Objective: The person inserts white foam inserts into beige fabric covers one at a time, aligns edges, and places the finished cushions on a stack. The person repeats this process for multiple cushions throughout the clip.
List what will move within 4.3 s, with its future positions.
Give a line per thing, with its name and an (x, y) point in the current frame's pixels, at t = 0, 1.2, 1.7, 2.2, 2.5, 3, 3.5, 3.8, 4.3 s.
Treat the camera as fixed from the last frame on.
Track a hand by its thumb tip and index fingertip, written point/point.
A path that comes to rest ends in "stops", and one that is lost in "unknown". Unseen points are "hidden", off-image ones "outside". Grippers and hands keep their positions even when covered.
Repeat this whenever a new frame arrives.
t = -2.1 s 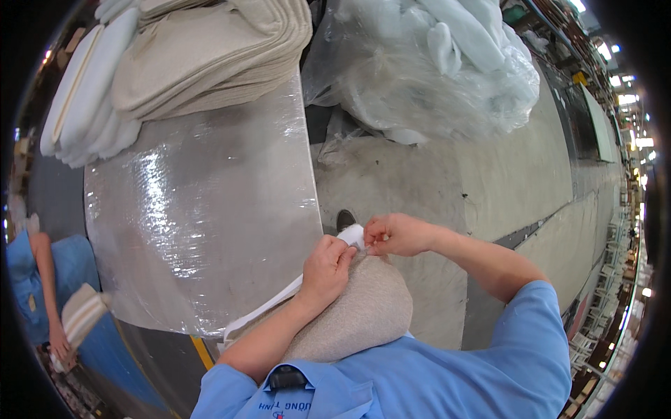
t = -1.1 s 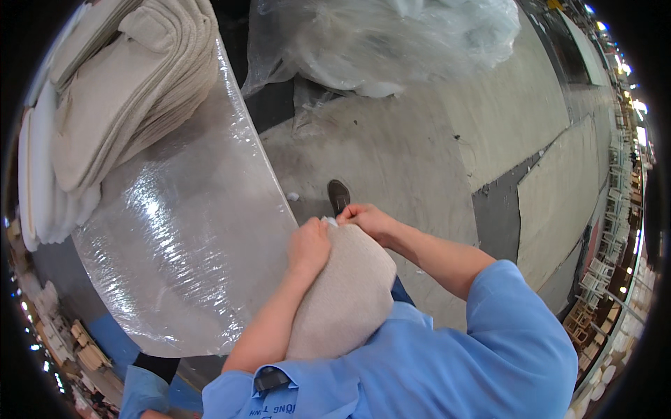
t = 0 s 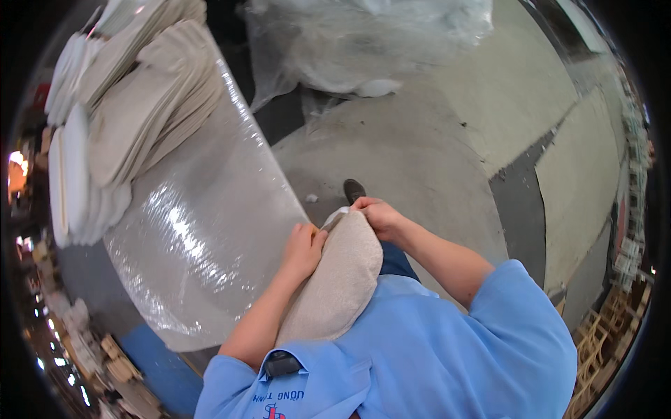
beige covered cushion with white foam insert: (335, 281) (322, 275) (296, 300) (264, 258) (268, 230) (283, 248) (310, 276) (315, 275) (311, 270)
left hand: (321, 228)/(314, 236) (281, 255)/(278, 261) (259, 337)/(257, 334) (253, 275)/(255, 269) (231, 242)/(238, 237) (244, 194)/(251, 195) (294, 235)/(298, 239) (287, 239)/(291, 240) (281, 239)/(286, 238)
right hand: (346, 212)/(347, 211) (348, 257)/(342, 229) (388, 262)/(341, 226) (303, 260)/(284, 242) (331, 256)/(322, 231) (302, 329)/(303, 286) (317, 347)/(305, 343) (330, 323)/(320, 322) (349, 214)/(346, 218)

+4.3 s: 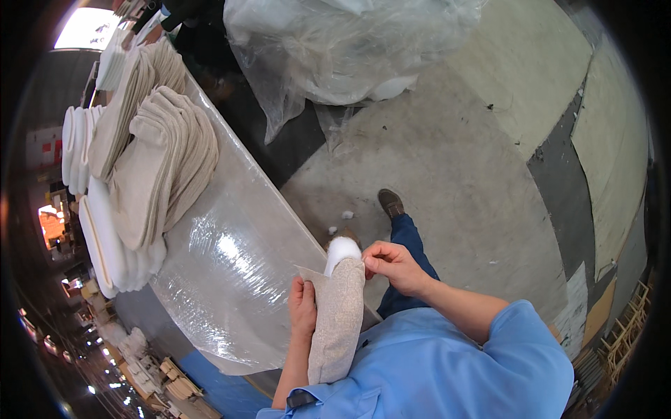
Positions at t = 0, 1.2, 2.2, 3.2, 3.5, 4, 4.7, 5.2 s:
beige covered cushion with white foam insert: (338, 314) (353, 286) (348, 280) (349, 261) (341, 254) (345, 251) (334, 249) (341, 251)
left hand: (309, 282)/(314, 280) (302, 252)/(302, 254) (303, 267)/(308, 271) (300, 255)/(306, 264) (306, 271)/(314, 276) (304, 265)/(311, 271) (310, 281)/(319, 286) (318, 286)/(325, 290)
right hand: (367, 259)/(365, 262) (361, 228)/(348, 233) (341, 207)/(330, 211) (338, 222)/(328, 225) (338, 199)/(328, 201) (339, 229)/(332, 228) (337, 222)/(337, 221) (348, 253)/(356, 247)

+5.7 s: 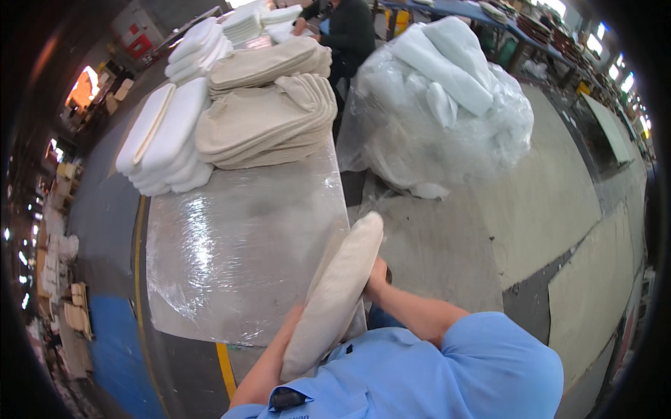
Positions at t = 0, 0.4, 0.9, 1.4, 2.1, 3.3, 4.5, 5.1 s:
beige covered cushion with white foam insert: (335, 293) (351, 308) (351, 313) (371, 317) (371, 313) (367, 316) (370, 328) (371, 338)
left hand: (323, 297)/(323, 295) (345, 273)/(339, 278) (347, 271)/(341, 271) (394, 279)/(400, 280) (403, 288)/(391, 290) (393, 279)/(394, 281) (405, 283)/(395, 288) (390, 281)/(382, 287)
right hand: (374, 247)/(361, 250) (392, 265)/(372, 264) (376, 275)/(367, 278) (400, 299)/(397, 294) (401, 287)/(398, 288) (402, 277)/(391, 279) (401, 281)/(389, 287) (381, 288)/(377, 290)

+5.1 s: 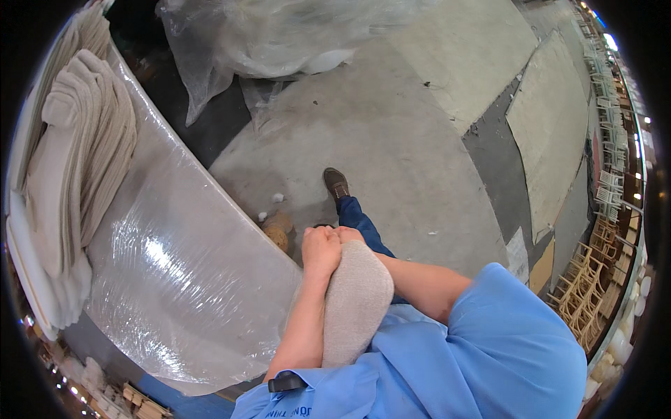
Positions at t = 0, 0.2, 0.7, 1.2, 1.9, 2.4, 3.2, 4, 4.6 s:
beige covered cushion with white foam insert: (354, 302) (337, 303) (344, 300) (326, 298) (316, 295) (307, 330) (276, 298) (300, 274) (322, 280)
left hand: (337, 229)/(330, 239) (329, 232)/(322, 243) (329, 229)/(325, 238) (317, 230)/(312, 238) (336, 365)/(304, 339) (303, 367)/(280, 355) (237, 281)/(260, 258) (262, 272)/(264, 276) (271, 269)/(275, 273)
right hand: (329, 229)/(327, 234) (325, 225)/(323, 235) (325, 224)/(328, 232) (308, 236)/(312, 238) (325, 203)/(311, 217) (318, 271)/(297, 247) (308, 295)/(302, 281) (330, 221)/(323, 232) (327, 238)/(314, 257)

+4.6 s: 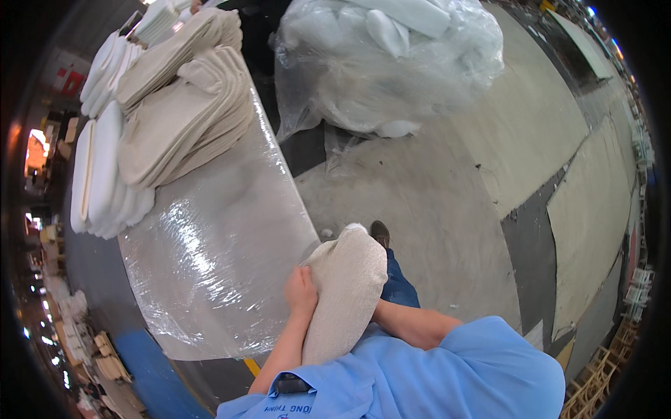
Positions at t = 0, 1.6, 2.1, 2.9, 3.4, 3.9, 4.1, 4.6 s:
beige covered cushion with white foam insert: (344, 291) (376, 295) (372, 291) (368, 300) (368, 298) (350, 300) (339, 297) (328, 282)
left hand: (309, 264)/(309, 271) (371, 232)/(365, 243) (370, 235)/(365, 244) (363, 240)/(364, 250) (363, 240)/(364, 253) (357, 242)/(360, 250) (352, 238)/(355, 250) (337, 221)/(337, 213)
right hand: (360, 260)/(344, 274) (396, 236)/(391, 239) (381, 234)/(383, 234) (369, 242)/(368, 248) (366, 239)/(371, 246) (359, 245)/(357, 250) (389, 232)/(382, 234) (373, 227)/(360, 226)

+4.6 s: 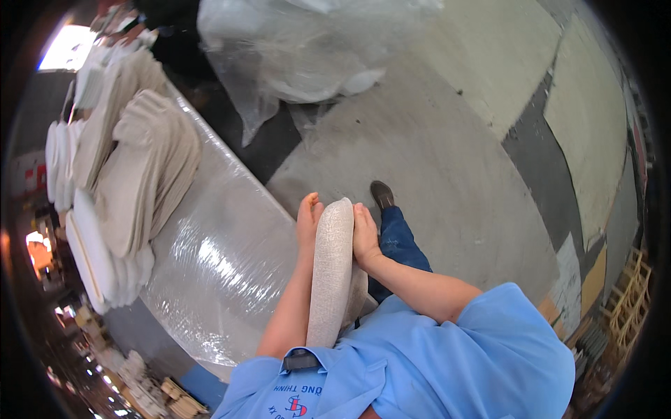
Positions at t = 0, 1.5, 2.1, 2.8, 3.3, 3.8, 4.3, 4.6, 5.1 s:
beige covered cushion with white foam insert: (333, 272) (284, 315) (276, 315) (278, 293) (275, 282) (263, 276) (251, 267) (239, 265) (248, 265)
left hand: (324, 208)/(323, 198) (279, 359)/(256, 353) (234, 321)/(227, 321) (231, 285)/(239, 271) (233, 269)/(236, 253) (210, 253)/(212, 238) (177, 259)/(184, 223) (165, 229)/(172, 197) (167, 198)/(172, 183)
right hand: (362, 204)/(350, 205) (299, 209)/(292, 224) (284, 286)/(285, 256) (266, 275)/(258, 257) (201, 240)/(195, 235) (207, 229)/(209, 232) (176, 163)/(179, 186) (160, 182)/(164, 183) (180, 189)/(176, 176)

